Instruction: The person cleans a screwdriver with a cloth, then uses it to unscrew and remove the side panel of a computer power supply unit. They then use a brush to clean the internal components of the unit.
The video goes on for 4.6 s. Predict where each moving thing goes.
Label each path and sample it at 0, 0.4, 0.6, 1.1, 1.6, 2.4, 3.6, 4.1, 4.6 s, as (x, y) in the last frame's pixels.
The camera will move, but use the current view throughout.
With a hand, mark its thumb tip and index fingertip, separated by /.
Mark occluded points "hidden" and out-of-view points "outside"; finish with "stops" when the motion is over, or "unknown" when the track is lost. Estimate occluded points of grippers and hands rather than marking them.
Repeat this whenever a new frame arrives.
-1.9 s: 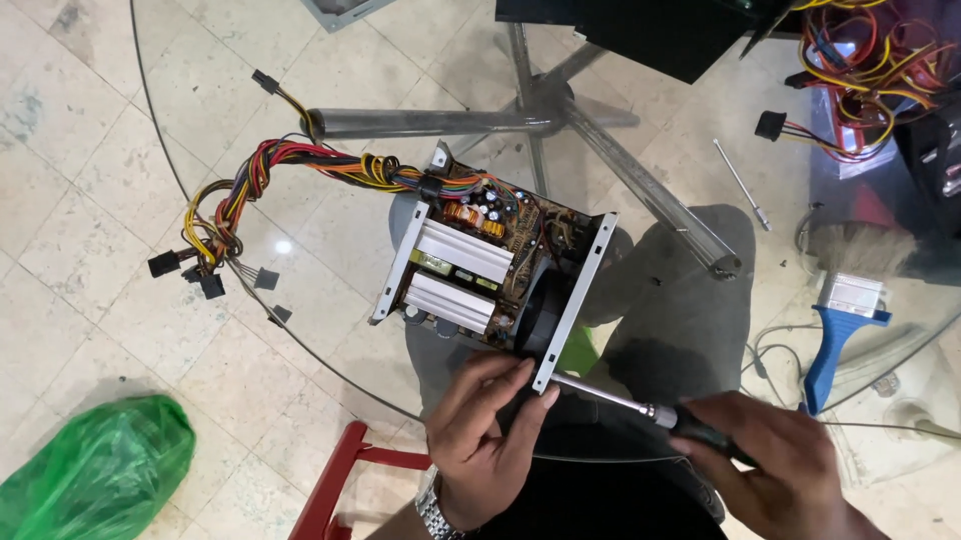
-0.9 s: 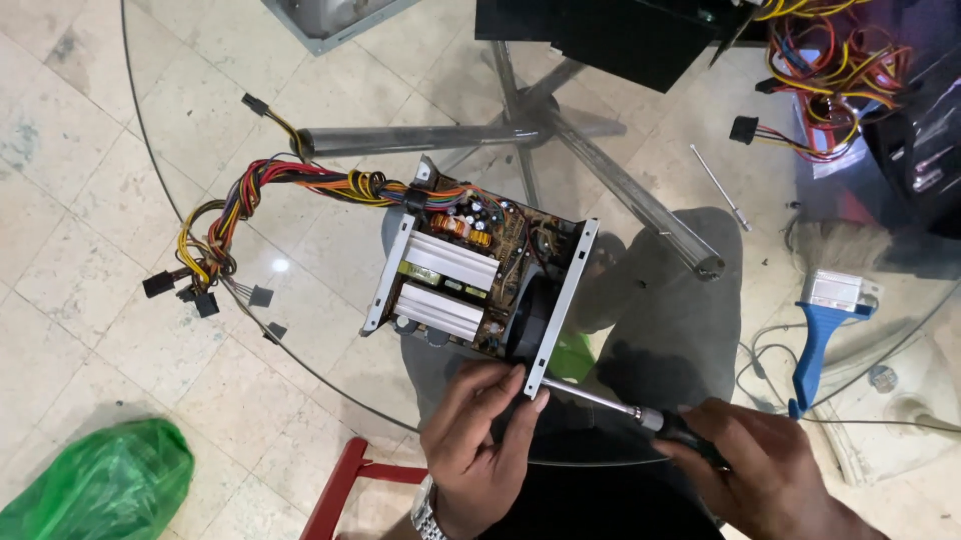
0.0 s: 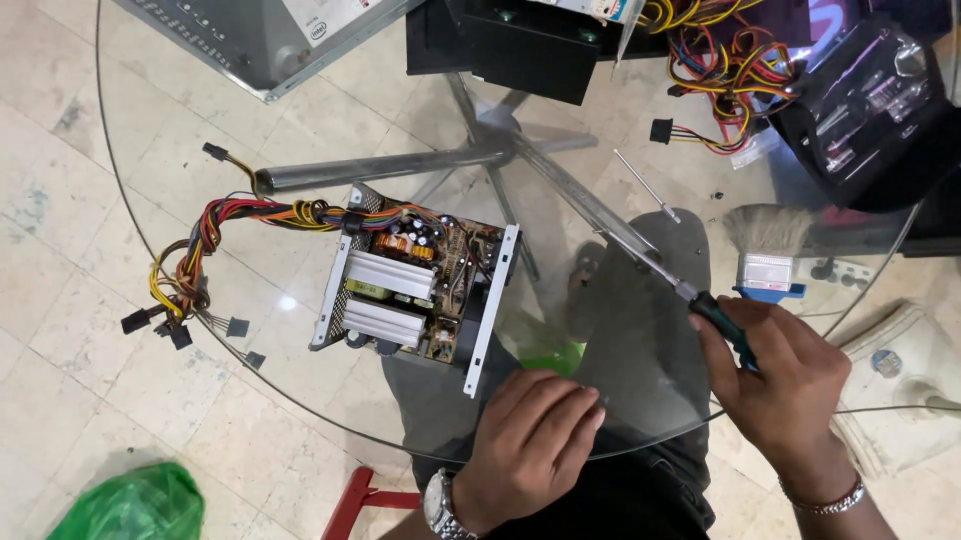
open power supply unit with colored cables: (417, 288) (417, 288) (417, 288) (417, 288) (417, 288) (417, 288) (418, 311) (405, 310) (412, 333)
screwdriver with green and black handle: (692, 295) (697, 360) (701, 394) (694, 408) (696, 419) (695, 430) (636, 415) (605, 408) (620, 452)
small silver screw: hidden hidden hidden (588, 353) (587, 373) (572, 386) (523, 358) (503, 350) (494, 378)
left hand: (601, 410)/(593, 396) (586, 380)/(593, 359) (571, 361)/(588, 334) (583, 369)/(590, 354) (580, 376)/(585, 364) (609, 414)/(588, 351) (490, 389)/(463, 345) (483, 382)/(455, 338) (441, 396)/(419, 345)
right hand: (696, 317)/(723, 309) (704, 388)/(740, 371) (704, 425)/(742, 402) (698, 438)/(732, 415) (702, 445)/(732, 418) (715, 449)/(716, 423) (661, 442)/(663, 413) (626, 439)/(634, 408) (641, 487)/(661, 449)

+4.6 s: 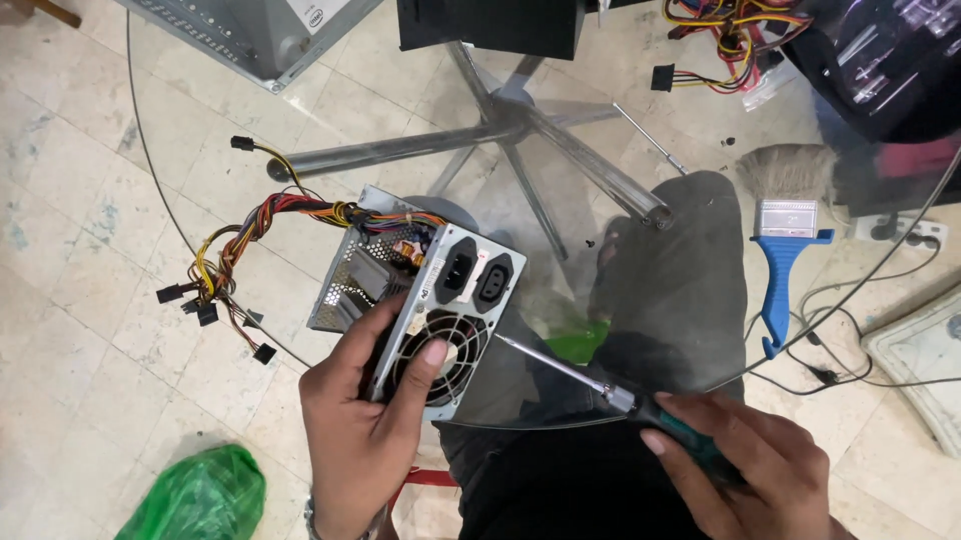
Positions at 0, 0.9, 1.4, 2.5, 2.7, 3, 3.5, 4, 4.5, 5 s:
open power supply unit with colored cables: (416, 294) (418, 299) (420, 308) (418, 309) (418, 310) (417, 308) (420, 306) (421, 306) (421, 291) (438, 280)
screwdriver with green and black handle: (626, 402) (656, 405) (660, 383) (642, 393) (645, 393) (641, 390) (630, 385) (621, 387) (653, 346) (609, 309)
left hand: (435, 344)/(416, 298) (464, 362)/(428, 311) (475, 370)/(446, 326) (476, 371)/(446, 332) (476, 373)/(446, 332) (476, 373)/(450, 333) (479, 371)/(455, 333) (485, 373)/(461, 334) (495, 340)/(469, 307) (515, 355)/(469, 317)
right hand: (649, 437)/(668, 397) (662, 440)/(664, 386) (656, 420)/(658, 386) (640, 416)/(648, 400) (642, 427)/(650, 384) (647, 409)/(647, 399) (622, 417)/(628, 378) (628, 405)/(616, 389) (663, 389)/(661, 347) (613, 360)/(618, 319)

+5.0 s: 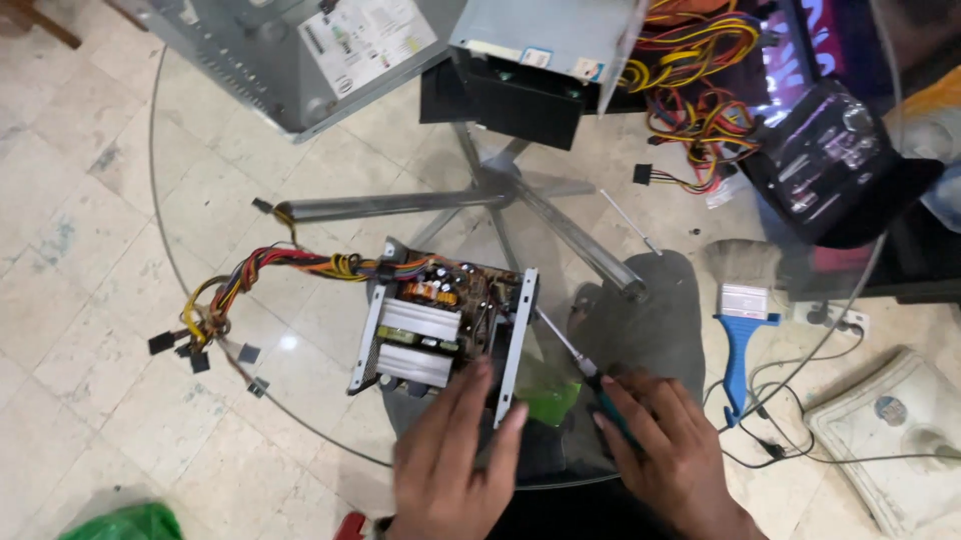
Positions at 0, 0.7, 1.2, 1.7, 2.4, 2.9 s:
open power supply unit with colored cables: (446, 332) (450, 335) (491, 328) (478, 330) (469, 332) (480, 335)
screwdriver with green and black handle: (590, 370) (597, 365) (606, 356) stops
left hand: (518, 407)/(480, 368) (378, 343)/(377, 344) (472, 374)/(425, 288) (368, 359)/(364, 367) (471, 394)/(431, 329) (467, 384)/(423, 325)
right hand: (598, 419)/(604, 380) (628, 398)/(630, 376) (661, 404)/(664, 383) (661, 381)/(676, 384) (633, 351)/(637, 338) (560, 443)/(572, 392)

